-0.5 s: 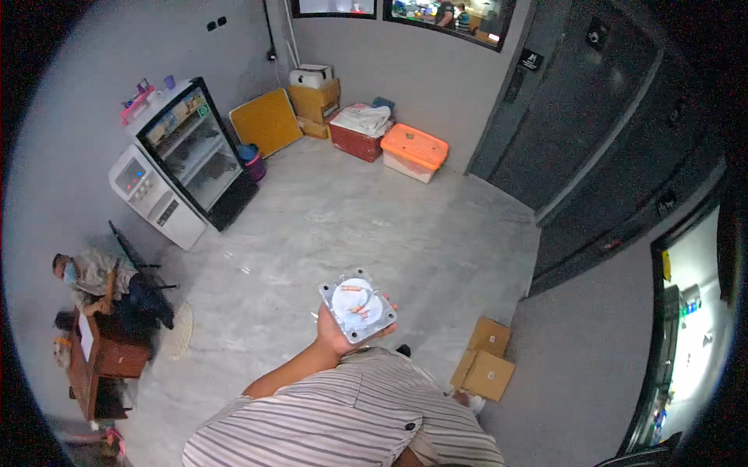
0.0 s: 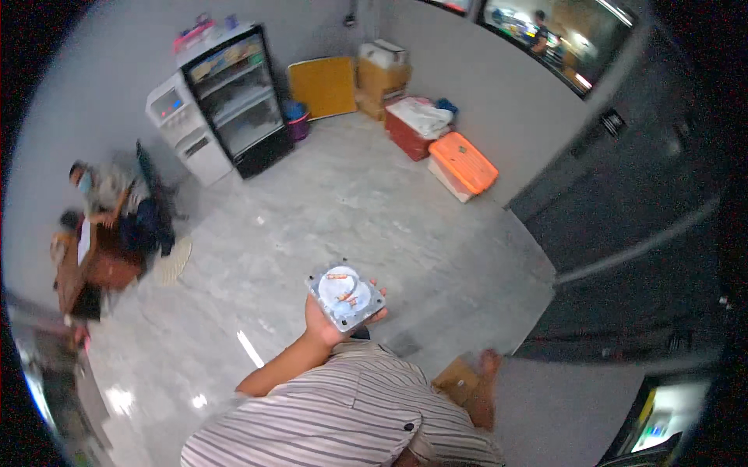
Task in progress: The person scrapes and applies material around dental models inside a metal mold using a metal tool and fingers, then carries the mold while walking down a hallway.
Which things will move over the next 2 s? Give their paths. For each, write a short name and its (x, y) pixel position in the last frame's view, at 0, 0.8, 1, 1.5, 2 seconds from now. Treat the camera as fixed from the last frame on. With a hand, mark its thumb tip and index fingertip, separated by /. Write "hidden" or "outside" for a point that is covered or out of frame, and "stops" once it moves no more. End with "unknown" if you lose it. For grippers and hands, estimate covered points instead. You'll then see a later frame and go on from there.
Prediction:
square metal dental mold: (346, 295) (365, 268) (364, 270) (416, 255) (429, 235)
left hand: (321, 274)/(353, 266) (325, 254)/(364, 231) (330, 268)/(356, 238) (374, 253)/(405, 220) (396, 206)/(443, 207)
right hand: (492, 346)/(487, 353) (466, 305)/(466, 314) (472, 283)/(473, 292) (494, 274)/(490, 279) (471, 357)/(462, 357)

